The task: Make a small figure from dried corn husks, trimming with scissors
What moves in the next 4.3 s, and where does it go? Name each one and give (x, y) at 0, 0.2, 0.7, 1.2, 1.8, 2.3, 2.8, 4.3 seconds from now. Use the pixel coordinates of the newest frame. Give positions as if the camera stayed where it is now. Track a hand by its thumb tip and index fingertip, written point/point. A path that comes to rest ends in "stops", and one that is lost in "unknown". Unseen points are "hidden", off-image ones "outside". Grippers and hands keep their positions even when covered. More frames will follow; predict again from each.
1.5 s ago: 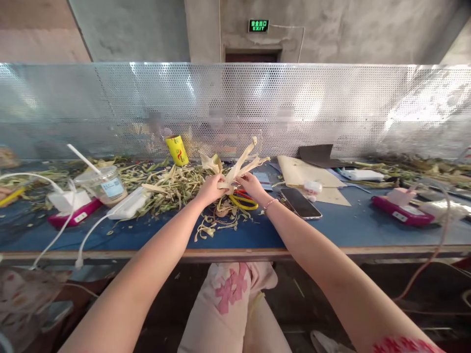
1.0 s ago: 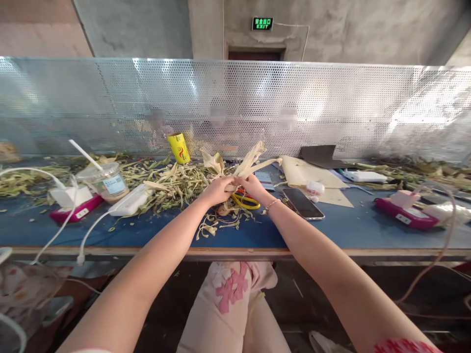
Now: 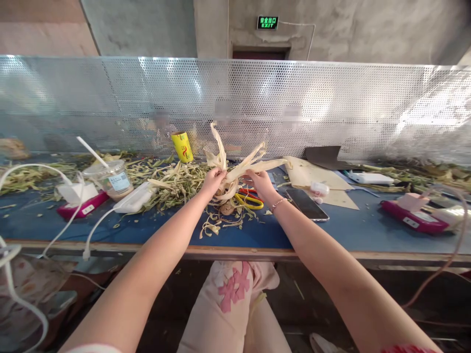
bunch of dried corn husks: (230, 177) (229, 178) (228, 177) (222, 166) (220, 163) (219, 162) (223, 164) (229, 167)
single broad dried corn husk: (263, 166) (262, 165) (259, 174) (247, 206) (230, 212) (243, 203) (234, 216) (230, 210)
left hand: (227, 171)/(225, 176) (225, 170)/(224, 175) (234, 176)/(233, 179) (226, 171)/(227, 173) (224, 167)/(226, 168) (222, 166)/(225, 167) unknown
right hand: (245, 168)/(245, 170) (244, 169)/(243, 171) (233, 184)/(232, 180) (225, 190)/(228, 189) (228, 187)/(224, 190) (227, 183)/(232, 187) (229, 190)/(227, 192) (232, 190)/(231, 190)

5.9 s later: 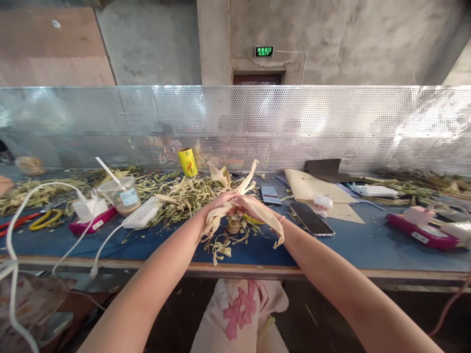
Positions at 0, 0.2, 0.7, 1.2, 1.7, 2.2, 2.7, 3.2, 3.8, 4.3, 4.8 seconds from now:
bunch of dried corn husks: (230, 200) (229, 200) (206, 209) (180, 218) (200, 180) stops
single broad dried corn husk: (263, 213) (269, 210) (301, 244) (380, 330) (248, 204) (241, 207) (230, 208) (227, 211) (232, 200) stops

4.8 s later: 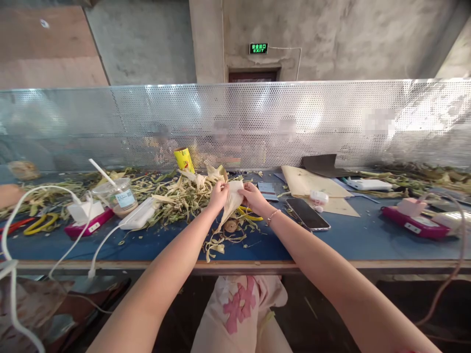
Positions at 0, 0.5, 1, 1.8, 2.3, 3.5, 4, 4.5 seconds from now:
single broad dried corn husk: (232, 200) (230, 201) (229, 197) (231, 190) (213, 206) (197, 211) (219, 183) (213, 184)
scissors with yellow and red handles: (249, 212) (249, 212) (249, 212) (249, 212) hidden (272, 197) (268, 185) (250, 199)
left hand: (228, 185)/(227, 189) (236, 185)/(238, 191) (239, 193)/(237, 192) (227, 190)/(232, 188) (259, 221)/(252, 210) (221, 202)/(222, 203) (224, 187)/(222, 192) (214, 181)/(214, 190)
right hand: (236, 189)/(242, 188) (242, 180)/(244, 191) (243, 181)/(245, 186) (242, 186)/(240, 194) unknown

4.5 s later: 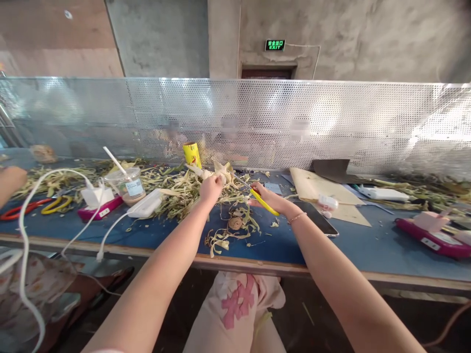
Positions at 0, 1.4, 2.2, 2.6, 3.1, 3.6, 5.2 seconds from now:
single broad dried corn husk: (219, 179) (224, 181) (225, 181) (227, 180) (212, 181) (217, 167) (228, 196)
scissors with yellow and red handles: (257, 197) (253, 200) (255, 196) (253, 208) (254, 208) (254, 210) (271, 203)
left hand: (220, 176)/(220, 185) (225, 180)/(225, 186) (225, 180)/(222, 185) (229, 180)/(228, 181) (209, 155)/(209, 159) (212, 161)/(214, 160) (230, 190)/(229, 193)
right hand: (246, 203)/(248, 191) (242, 198)/(245, 194) (247, 194)/(250, 193) (252, 195)/(253, 196) (253, 205)/(253, 201) (253, 212)/(256, 208) (263, 208)/(273, 203)

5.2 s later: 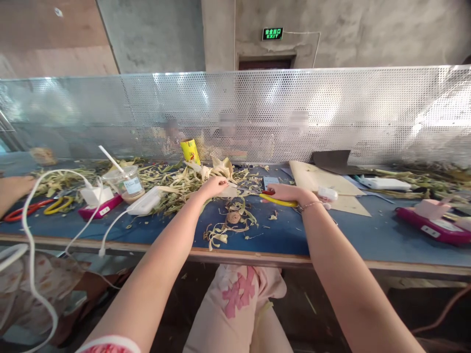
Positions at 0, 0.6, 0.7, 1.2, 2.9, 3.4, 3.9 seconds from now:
single broad dried corn husk: (226, 191) (227, 191) (227, 191) (228, 190) (231, 188) (230, 186) (227, 181)
left hand: (228, 185)/(227, 188) (227, 185)/(228, 187) (227, 185)/(228, 187) (227, 184)/(228, 185) (229, 181)/(231, 184) (228, 180)/(230, 182) (224, 176)/(225, 177)

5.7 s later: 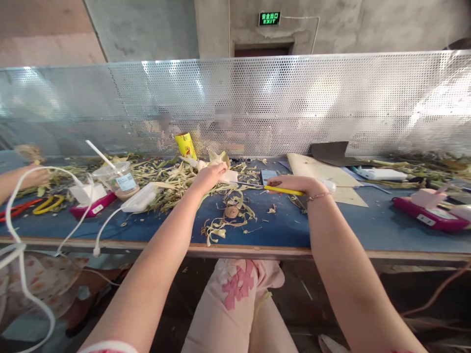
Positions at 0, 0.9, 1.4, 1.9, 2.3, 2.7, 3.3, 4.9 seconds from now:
single broad dried corn husk: (228, 177) (234, 178) (244, 192) (243, 189) (242, 192) (241, 194) (241, 197) (236, 192)
scissors with yellow and red handles: (274, 187) (256, 198) stops
left hand: (225, 170)/(226, 173) (234, 166)/(230, 161) (241, 172)/(240, 175) (244, 171)/(241, 172) stops
right hand: (268, 193)/(269, 193) (246, 166)/(243, 175) (240, 176)/(245, 182) (243, 173)/(249, 180) (239, 173)/(245, 179) (238, 176)/(244, 182) stops

